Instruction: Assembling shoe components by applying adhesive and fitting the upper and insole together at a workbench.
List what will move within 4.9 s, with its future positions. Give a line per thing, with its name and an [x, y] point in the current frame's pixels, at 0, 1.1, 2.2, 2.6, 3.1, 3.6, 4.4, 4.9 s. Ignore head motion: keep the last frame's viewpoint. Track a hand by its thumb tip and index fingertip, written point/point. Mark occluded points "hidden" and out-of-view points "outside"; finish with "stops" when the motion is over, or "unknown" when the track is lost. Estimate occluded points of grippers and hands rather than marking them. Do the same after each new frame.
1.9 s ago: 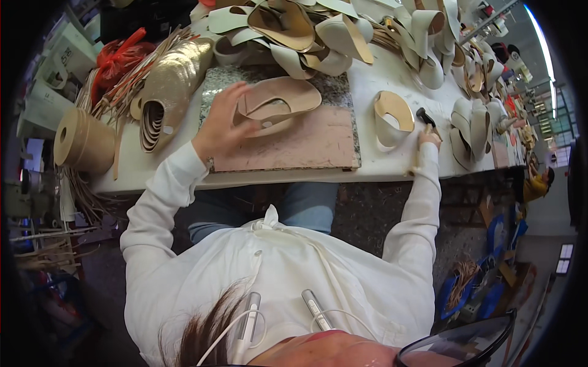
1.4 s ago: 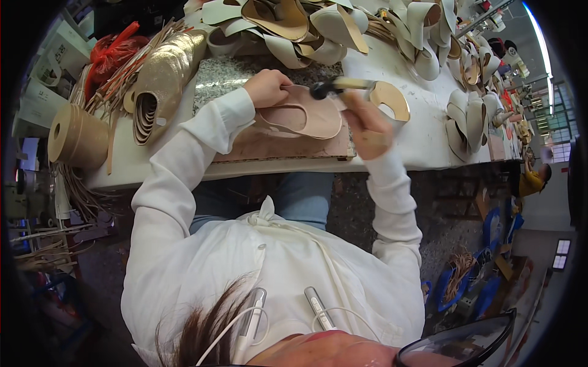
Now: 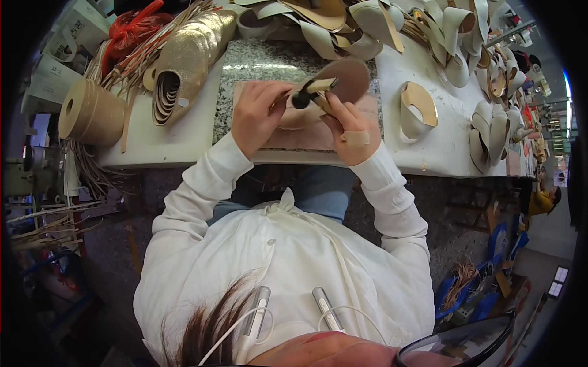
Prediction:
gold shoe upper: [326, 92] [200, 120] [139, 113] [170, 87] [183, 78] stops
wooden-handled hammer: [319, 96] [263, 103] [405, 154] [447, 156] [444, 116] [443, 139] stops
gold shoe upper with white backing and tan lining: [417, 111] [417, 111] [417, 111] [417, 111] [417, 111] [339, 124] [305, 137] [307, 123]
left hand: [282, 99]/[291, 87] [224, 133]/[218, 123] [180, 106]/[148, 97] [183, 113]/[153, 99] [169, 103]/[147, 78] [299, 108]/[298, 93] [285, 90]/[291, 96] [272, 106]/[284, 98]
right hand: [327, 122]/[324, 101] [284, 126]/[273, 101] [401, 167]/[407, 150] [441, 163]/[447, 158] [430, 122]/[441, 115] [296, 124]/[294, 108] [290, 126]/[288, 117] [325, 125]/[303, 115]

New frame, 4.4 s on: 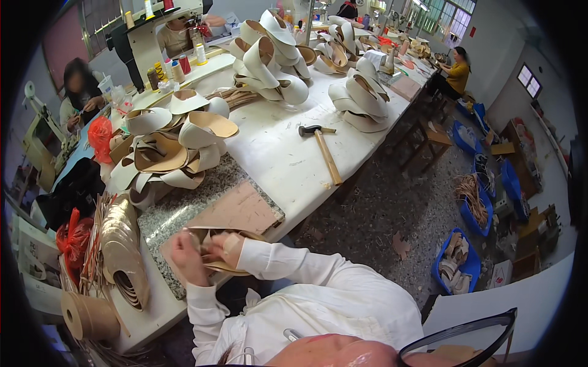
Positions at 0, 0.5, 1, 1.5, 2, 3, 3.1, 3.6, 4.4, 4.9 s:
gold shoe upper with white backing and tan lining: [225, 250] [213, 243] [186, 226] [213, 267] [215, 212] [212, 208] [210, 210] [207, 219] [200, 206] [196, 209]
left hand: [188, 231]/[195, 230] [186, 248]/[190, 237] [168, 248]/[171, 246] [201, 293]/[186, 268] [214, 250]/[210, 245] [213, 241]/[204, 238] [211, 242]/[204, 240] [201, 236]/[205, 235] [206, 241]/[202, 236] [206, 241]/[202, 235]
right hand: [208, 251]/[205, 246] [215, 238]/[203, 241] [202, 224]/[183, 218] [220, 265]/[212, 264] [236, 240]/[228, 236] [224, 233]/[220, 225] [226, 228]/[219, 219] [222, 228]/[217, 225] [233, 240]/[231, 238] [232, 241]/[231, 238]

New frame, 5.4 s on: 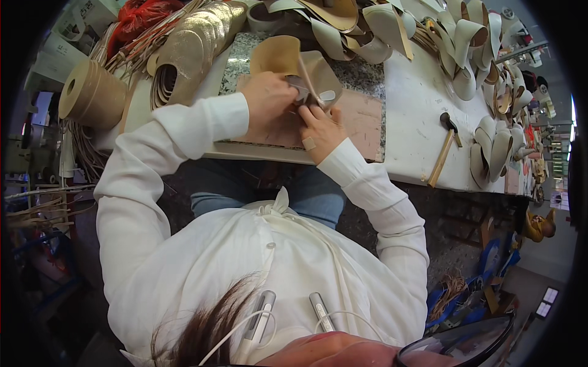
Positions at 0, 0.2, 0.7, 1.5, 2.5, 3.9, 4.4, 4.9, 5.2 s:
gold shoe upper with white backing and tan lining: [298, 72] [292, 71] [289, 77] [276, 72] [262, 68] [309, 116] [308, 108] [294, 123] [292, 124]
left hand: [282, 106]/[282, 101] [278, 104]/[275, 98] [274, 103]/[275, 96] [261, 97]/[258, 91] [253, 94]/[253, 89] [288, 122]/[280, 116] [272, 105]/[268, 101] [267, 116]/[262, 113] [268, 123]/[270, 97]
right hand: [311, 137]/[307, 128] [312, 134]/[305, 116] [303, 128]/[295, 111] [288, 123]/[282, 112] [281, 116]/[276, 105] [313, 131]/[314, 127] [344, 123]/[349, 118] [316, 123]/[323, 119] [315, 128]/[322, 124]

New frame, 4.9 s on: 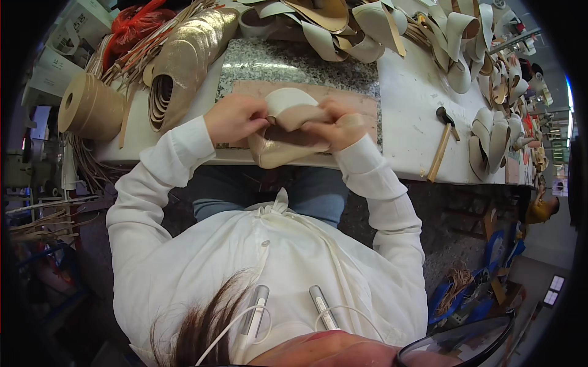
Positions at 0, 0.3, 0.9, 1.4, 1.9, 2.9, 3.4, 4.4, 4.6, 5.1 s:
gold shoe upper with white backing and tan lining: [290, 127] [289, 128] [285, 129] [286, 133] [282, 129] [281, 124] [277, 125] [265, 124] [261, 120] [257, 116]
left hand: [263, 121]/[258, 118] [265, 128]/[265, 102] [278, 122]/[283, 110] [282, 122]/[291, 106] [281, 114]/[291, 106] [282, 108]/[289, 93] [280, 103]/[284, 90] [268, 98]/[265, 93] [262, 99]/[256, 91] [251, 99]/[252, 92]
right hand: [311, 125]/[318, 121] [311, 130]/[318, 126] [315, 121]/[311, 116] [315, 124]/[313, 117] [309, 129]/[308, 120] [302, 154]/[298, 132] [298, 145]/[293, 114] [283, 135]/[281, 108] [278, 133]/[276, 106] [274, 124]/[266, 101]

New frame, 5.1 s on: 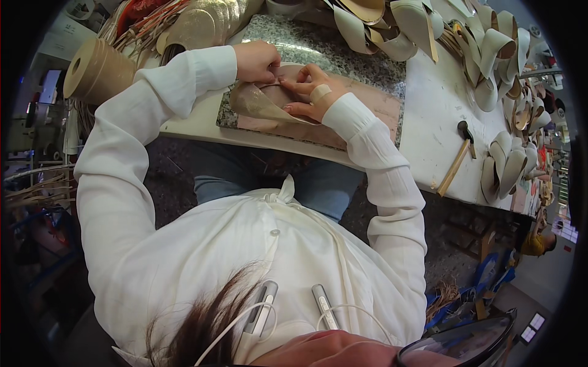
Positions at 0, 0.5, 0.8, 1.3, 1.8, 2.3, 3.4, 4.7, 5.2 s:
gold shoe upper with white backing and tan lining: [273, 97] [268, 92] [285, 110] [283, 112] [285, 113] [284, 113] [287, 112] [279, 107] [276, 101]
left hand: [269, 79]/[271, 71] [268, 79]/[269, 58] [270, 103]/[276, 76] [278, 74]/[280, 72] [286, 73]/[294, 70] [277, 85]/[284, 73] [273, 88]/[286, 73] [273, 78]/[276, 65] [275, 76]/[276, 63]
right hand: [289, 109]/[285, 83] [283, 108]/[288, 92] [296, 112]/[300, 94] [296, 102]/[294, 84] [285, 97]/[295, 92] [289, 92]/[293, 80] [305, 96]/[315, 81] [282, 115]/[273, 95] [290, 104]/[290, 86]

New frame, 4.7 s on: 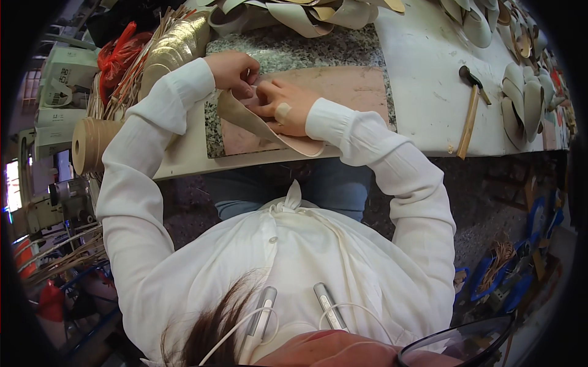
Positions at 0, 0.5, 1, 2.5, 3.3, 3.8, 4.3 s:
gold shoe upper with white backing and tan lining: [262, 121] [257, 117] [293, 87] [278, 100] [284, 85] [262, 127] [260, 107]
left hand: [246, 96]/[245, 83] [248, 93]/[245, 81] [239, 81]/[239, 75] [238, 121]/[233, 84] [236, 114]/[234, 89] [221, 123]/[225, 100] [224, 120]/[228, 102]
right hand: [266, 129]/[251, 113] [269, 115]/[264, 98] [267, 144]/[265, 102] [250, 124]/[237, 108] [251, 103]/[254, 81] [246, 148]/[240, 114] [235, 140]/[232, 120]

